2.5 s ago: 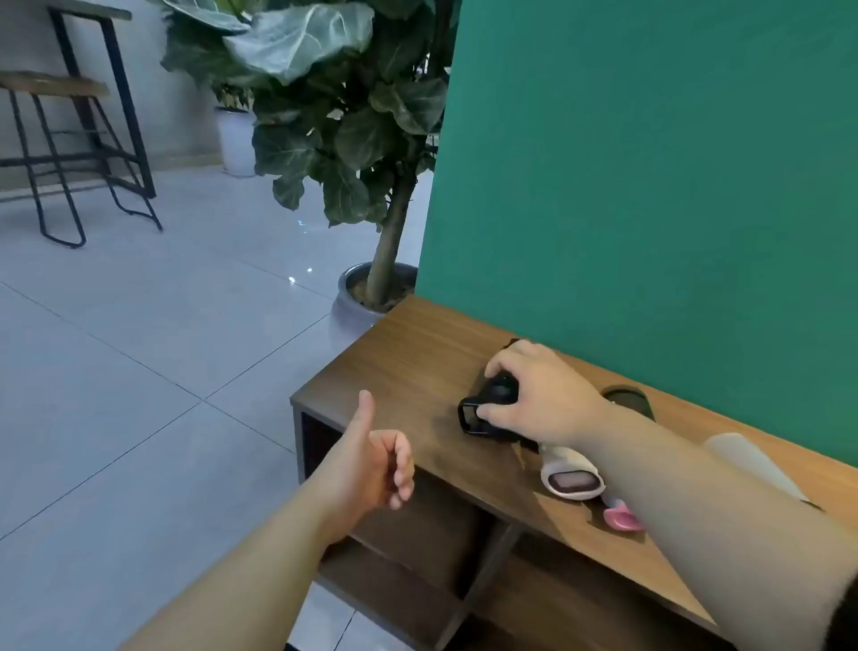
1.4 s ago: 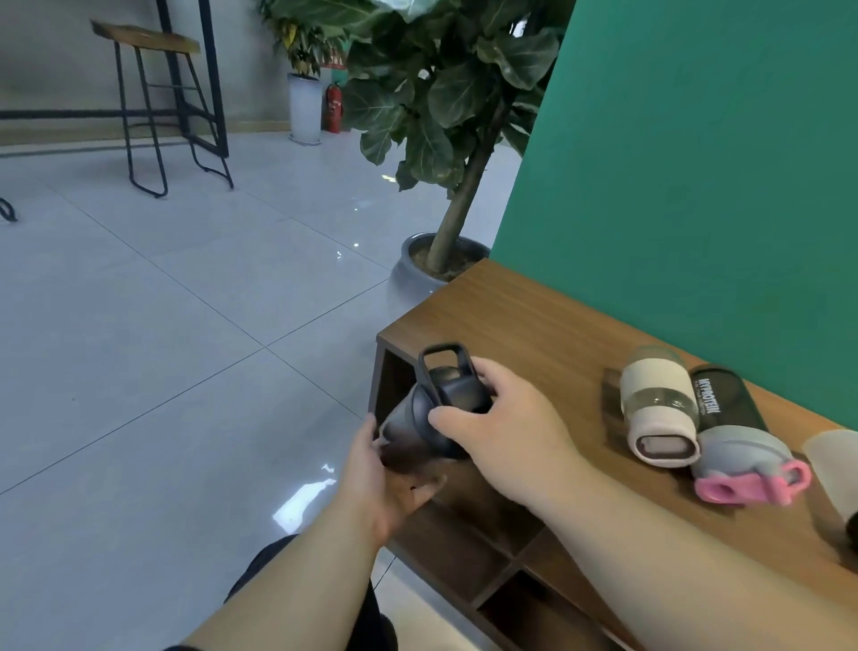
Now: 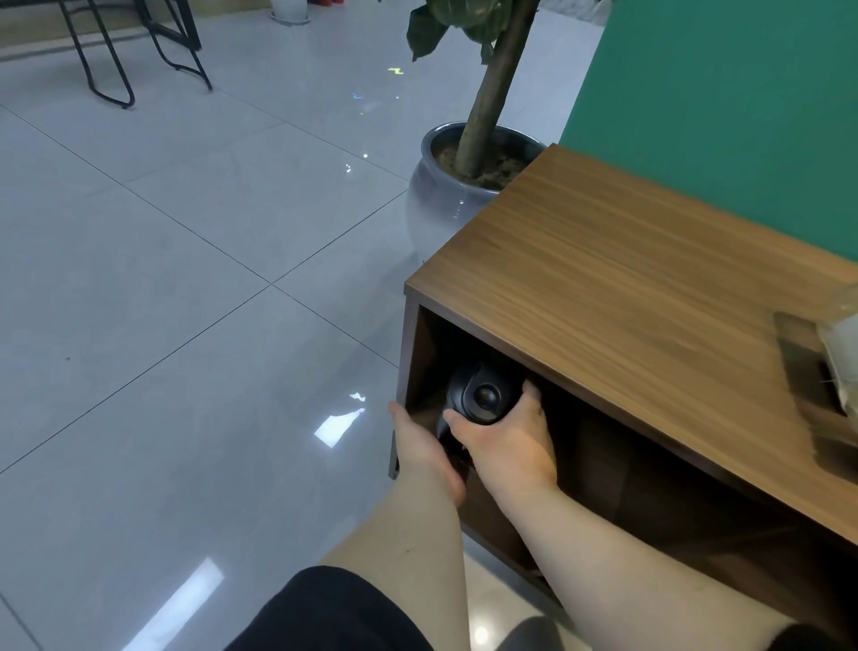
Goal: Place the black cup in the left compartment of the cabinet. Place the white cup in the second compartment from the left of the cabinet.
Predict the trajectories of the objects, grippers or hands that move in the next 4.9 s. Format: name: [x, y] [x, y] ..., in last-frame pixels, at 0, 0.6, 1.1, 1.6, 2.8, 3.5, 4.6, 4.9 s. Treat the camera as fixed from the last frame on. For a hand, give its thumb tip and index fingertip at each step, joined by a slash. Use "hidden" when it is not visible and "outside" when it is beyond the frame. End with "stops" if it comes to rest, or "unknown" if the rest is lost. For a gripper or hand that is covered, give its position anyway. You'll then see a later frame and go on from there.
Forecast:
white glass cup with sleeve: [843, 352] [843, 352] [843, 352] outside [575, 518] [574, 465] [585, 478] [585, 478]
left hand: [396, 390]/[425, 411] [400, 390]/[436, 412] [435, 408]/[472, 434] [518, 470]/[542, 477] [525, 506]/[557, 526] [512, 453]/[576, 485] [597, 535]/[607, 557] [625, 573]/[644, 592]
right hand: [445, 411]/[525, 374] [441, 409]/[521, 372] [539, 518]/[537, 472] outside [578, 576]/[670, 499] [560, 474]/[610, 442] [827, 650]/outside outside

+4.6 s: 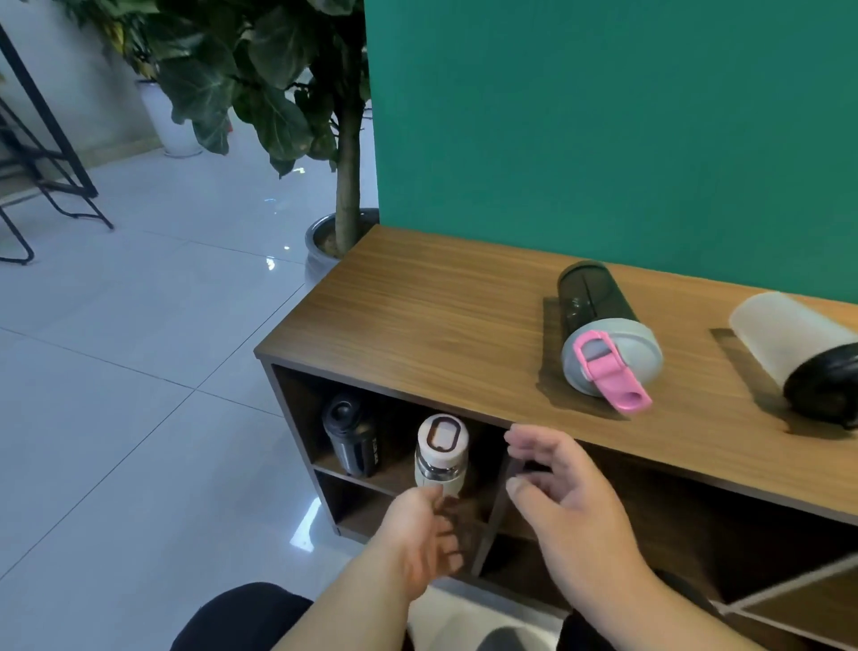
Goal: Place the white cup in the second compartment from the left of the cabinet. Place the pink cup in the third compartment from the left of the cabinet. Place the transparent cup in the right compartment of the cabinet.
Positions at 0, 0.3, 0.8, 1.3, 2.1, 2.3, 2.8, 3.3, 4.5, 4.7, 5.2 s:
dark shaker cup with pink and grey lid: [603, 332] [616, 330] [644, 417] [690, 618] [577, 510] [567, 498] [565, 496] [565, 493] [578, 491] stops
left hand: [444, 495]/[465, 513] [447, 507]/[474, 521] [510, 501]/[538, 524] [574, 515]/[624, 545] [533, 508]/[566, 515] [533, 500]/[554, 504] [532, 499]/[555, 502] [533, 493]/[552, 500] [618, 496]/[656, 520] [619, 496]/[656, 515] [631, 511]/[664, 527]
right hand: [507, 490]/[505, 437] [591, 388]/[664, 311] [644, 500]/[685, 393] outside/[811, 611] [557, 553]/[600, 471] [552, 525]/[593, 473] [552, 518]/[581, 475] [552, 513]/[578, 476] [809, 389]/outside [789, 384]/outside [785, 409]/outside

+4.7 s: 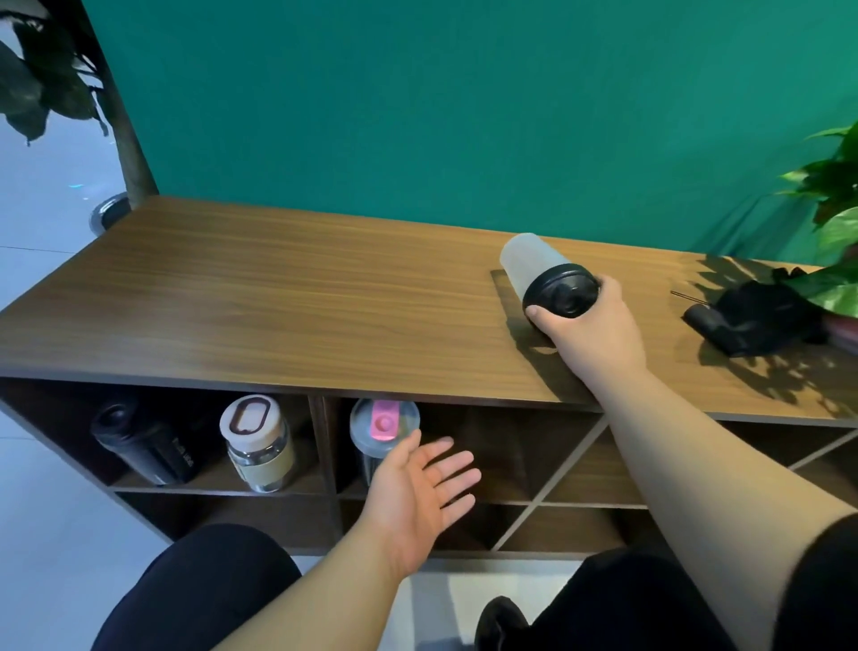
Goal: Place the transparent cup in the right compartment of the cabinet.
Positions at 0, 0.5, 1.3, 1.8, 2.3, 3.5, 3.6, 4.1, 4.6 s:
translucent shaker cup with black lid: [548, 278] [547, 291] [504, 509] [494, 463] [487, 461] [480, 460] [480, 460] [483, 452] [483, 452]
left hand: [417, 434]/[452, 442] [425, 444]/[458, 451] [461, 474]/[490, 497] [480, 485]/[492, 480] [463, 501]/[483, 483] [458, 482]/[482, 476] [457, 483]/[482, 476] [445, 479]/[459, 487] [444, 475]/[444, 478]
right hand: [529, 307]/[594, 274] [528, 328]/[590, 269] [538, 539]/[524, 455] [475, 473]/[513, 410] [477, 480]/[498, 430] [473, 476]/[483, 427] [474, 477]/[482, 421] [497, 492]/[508, 414] [495, 495]/[533, 438]

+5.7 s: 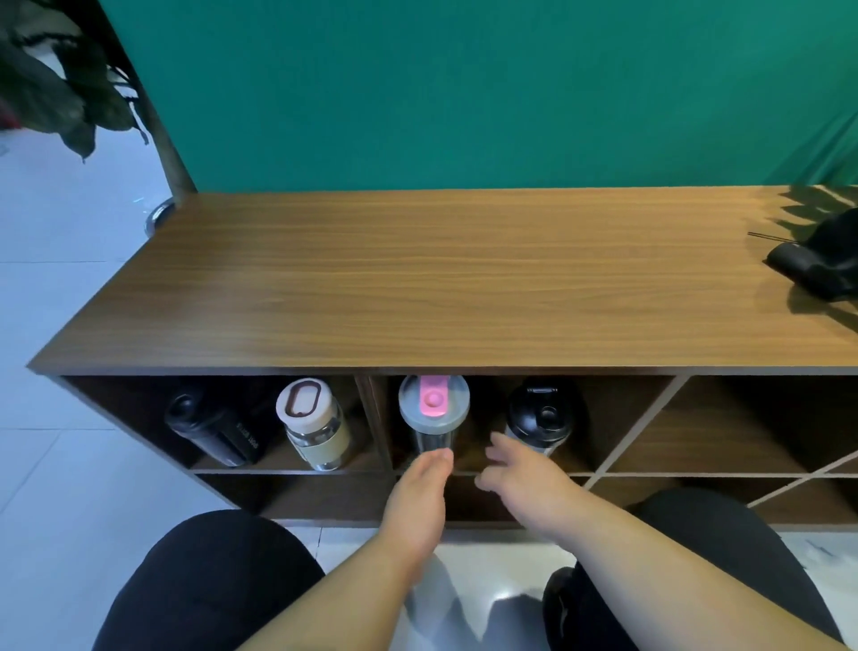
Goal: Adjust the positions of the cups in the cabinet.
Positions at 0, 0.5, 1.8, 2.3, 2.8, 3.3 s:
white glass cup with sleeve: [315, 423] [315, 423] [298, 423] [285, 414] stops
left hand: [449, 450]/[461, 453] [379, 415]/[394, 405] [230, 395]/[268, 415] [203, 401]/[241, 420] [111, 398]/[158, 413] [107, 402]/[167, 418]
right hand: [476, 477]/[489, 436] [461, 437]/[485, 379] [306, 445]/[337, 400] [280, 478]/[294, 455] [192, 435]/[239, 392] [195, 433]/[236, 390]

